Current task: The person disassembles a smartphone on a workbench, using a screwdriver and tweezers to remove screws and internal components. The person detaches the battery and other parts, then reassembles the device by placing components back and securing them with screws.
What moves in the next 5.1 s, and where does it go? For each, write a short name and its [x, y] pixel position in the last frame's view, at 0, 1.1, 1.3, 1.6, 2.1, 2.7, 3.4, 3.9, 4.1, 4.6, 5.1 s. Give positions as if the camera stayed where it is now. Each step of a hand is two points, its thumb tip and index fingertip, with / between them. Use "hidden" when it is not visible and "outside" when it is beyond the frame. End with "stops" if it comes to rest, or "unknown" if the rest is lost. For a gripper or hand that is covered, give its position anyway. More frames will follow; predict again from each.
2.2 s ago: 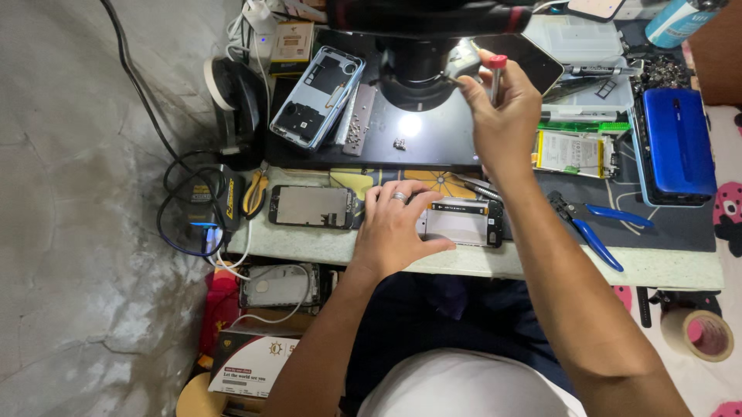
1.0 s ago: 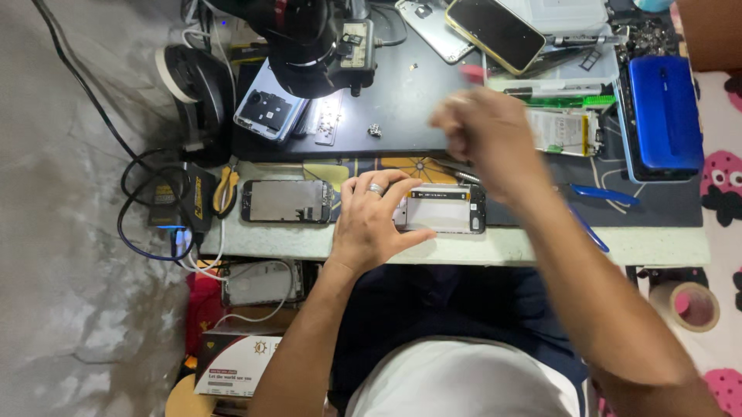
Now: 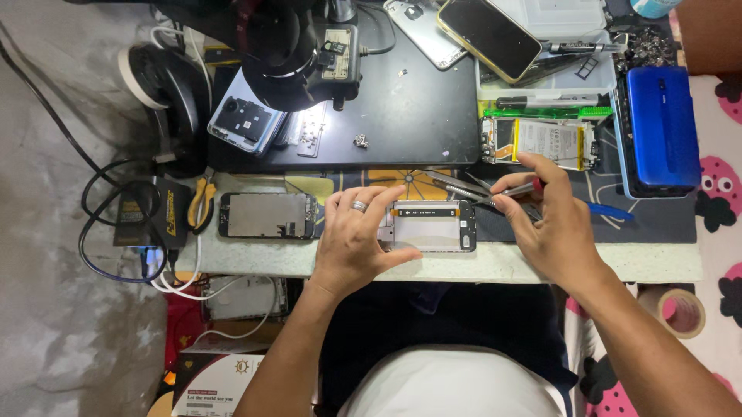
red-capped screwdriver: [517, 190] [486, 182] [486, 180] [482, 176] [472, 179] [476, 181] [507, 211] [493, 216] [492, 216] [494, 223] [496, 238]
left hand: [418, 256]/[400, 190] [462, 251]/[463, 219] [455, 250]/[463, 218] [464, 254]/[463, 218] [465, 253]/[464, 222] [459, 249]/[461, 216] [454, 251]/[460, 219] stops
right hand: [498, 200]/[524, 154] [475, 193]/[483, 160] [474, 193]/[480, 155] [471, 191]/[479, 151] [463, 194]/[475, 170] [468, 193]/[472, 170] [488, 226]/[500, 195] [477, 229]/[494, 205] [479, 231]/[487, 204] [487, 234]/[488, 216] [486, 249]/[490, 232]

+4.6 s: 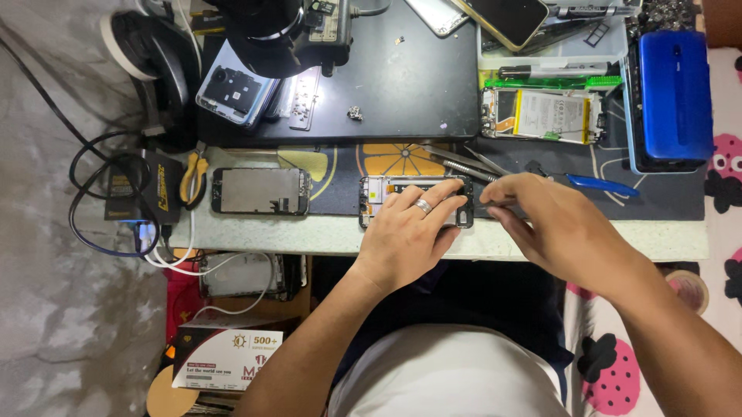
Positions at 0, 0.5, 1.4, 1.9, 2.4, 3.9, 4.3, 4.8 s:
opened smartphone frame: [415, 200] [415, 200] [415, 200] [415, 200] [415, 200] [409, 215] [412, 221] [414, 220]
red-capped screwdriver: [499, 205] [500, 220] [486, 220] [481, 223] [491, 223] [516, 179] stops
small black plastic phone cover piece: [465, 204] [465, 204] [465, 204] [465, 204] [465, 204] [458, 216] [462, 230] [464, 227]
left hand: [454, 233]/[461, 199] [455, 231]/[460, 199] [454, 232]/[460, 198] [454, 232]/[460, 199] [454, 235]/[461, 198] [401, 245]/[355, 170] stops
right hand: [491, 217]/[493, 198] [489, 232]/[494, 215] [481, 232]/[487, 213] [479, 234]/[484, 214] [473, 234]/[483, 213] [458, 246]/[464, 194] [462, 259]/[463, 202] [455, 255]/[473, 202]

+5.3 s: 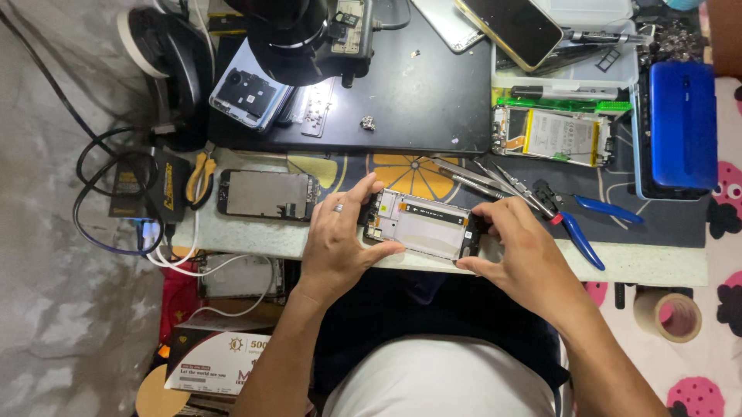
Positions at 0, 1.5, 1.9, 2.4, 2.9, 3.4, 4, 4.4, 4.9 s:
thin metal pry tool: [506, 185] [506, 185] [506, 185] [506, 185] [506, 185] [506, 185] [506, 185] [506, 185] [606, 163]
small black plastic phone cover piece: [472, 236] [474, 228] [470, 219] [469, 218] [466, 215] [473, 217] [456, 202] stops
left hand: [403, 252]/[371, 174] [404, 253]/[384, 191] [405, 255]/[378, 197] [464, 256]/[452, 189] [462, 249]/[448, 182] [466, 247]/[457, 190] [461, 234]/[432, 179] stops
right hand: [461, 264]/[475, 210] [460, 256]/[483, 204] [469, 261]/[481, 193] [513, 215]/[517, 196] [514, 217]/[515, 197] [505, 219]/[510, 202] [568, 204]/[571, 194] [508, 190]/[513, 178] [577, 170]/[594, 163]

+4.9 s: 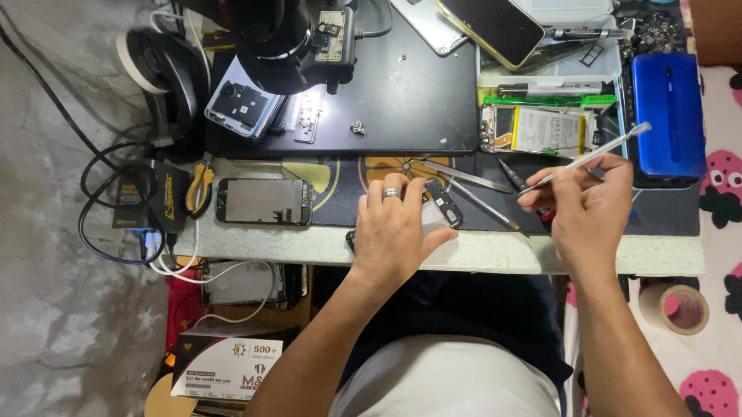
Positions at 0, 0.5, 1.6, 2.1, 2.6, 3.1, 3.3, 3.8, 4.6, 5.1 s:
opened smartphone frame: [410, 218] [420, 224] [423, 228] [423, 230] [424, 232] [422, 233] [421, 231] [418, 228] [405, 212] [403, 210]
thin metal pry tool: [583, 160] [513, 236] [486, 252] [480, 246] [483, 243] [480, 260] [500, 243] [481, 205] [479, 176] [530, 199]
small black plastic phone cover piece: [444, 203] [448, 203] [447, 202] [447, 202] [446, 203] [446, 203] [446, 206] [456, 218] [452, 209] [482, 217]
left hand: [455, 238]/[419, 185] [454, 240]/[431, 174] [447, 237]/[424, 175] [452, 237]/[425, 174] [448, 238]/[423, 174] [447, 237]/[425, 172] [449, 239]/[427, 174] [444, 252]/[446, 189] [432, 237]/[434, 177] [431, 233]/[425, 179]
right hand: [563, 169]/[581, 161] [487, 230]/[496, 222] [460, 235]/[470, 227] [456, 229]/[465, 222] [458, 226]/[461, 221] [461, 241]/[466, 235] [474, 227]/[470, 223] [459, 208]/[455, 188] [456, 204]/[466, 201] [498, 209]/[498, 196]

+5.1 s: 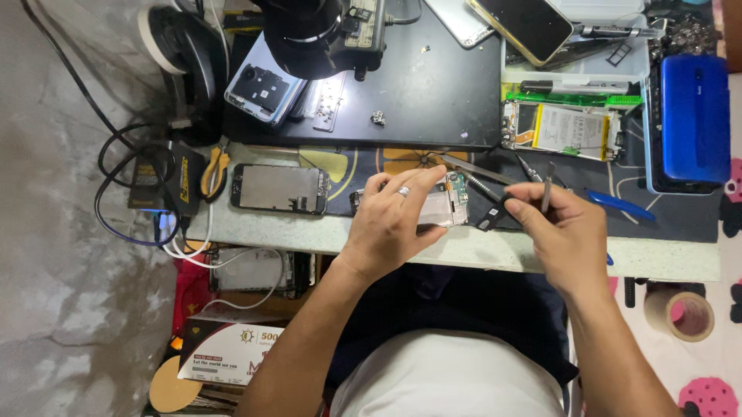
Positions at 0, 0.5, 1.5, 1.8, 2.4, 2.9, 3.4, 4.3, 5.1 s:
opened smartphone frame: [415, 203] [413, 206] [411, 204] [409, 207] [401, 214] stops
thin metal pry tool: [546, 197] [525, 168] [530, 207] [500, 190] [496, 202] stops
small black plastic phone cover piece: [493, 213] [494, 144] [450, 124] stops
left hand: [444, 227]/[442, 171] [441, 231]/[444, 176] [440, 229]/[440, 177] [442, 235]/[441, 178] [444, 234]/[437, 211] [442, 239]/[431, 213] [444, 244]/[432, 214] [441, 246]/[429, 213] [437, 241]/[430, 215]
right hand: [512, 205]/[512, 193] [509, 163]/[510, 152] [519, 211]/[520, 190] [510, 201]/[510, 190] [449, 200]/[454, 190] [445, 196]/[450, 193] [447, 196]/[450, 192] [461, 220]/[464, 208] [448, 219]/[458, 215]

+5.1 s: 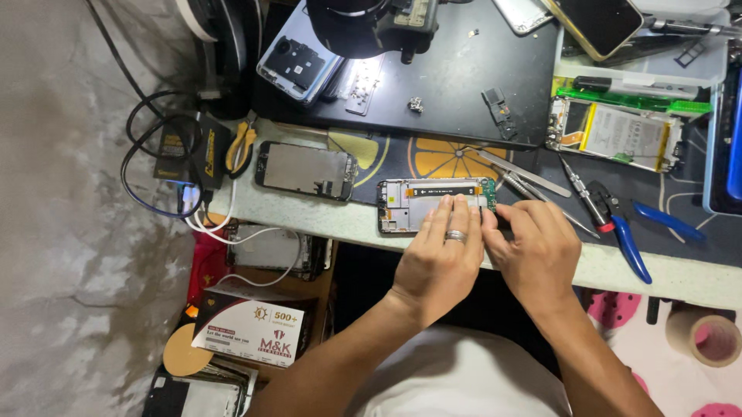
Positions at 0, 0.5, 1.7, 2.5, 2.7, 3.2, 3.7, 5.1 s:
opened smartphone frame: [437, 206] [437, 206] [438, 208] [436, 208] [438, 207] [440, 207] [449, 209] [448, 235]
left hand: [475, 236]/[470, 207] [472, 242]/[468, 205] [479, 231]/[470, 205] [475, 235]/[470, 204] [476, 233]/[469, 204] [481, 229]/[471, 215] [487, 236]/[478, 164] [476, 223]/[464, 192]

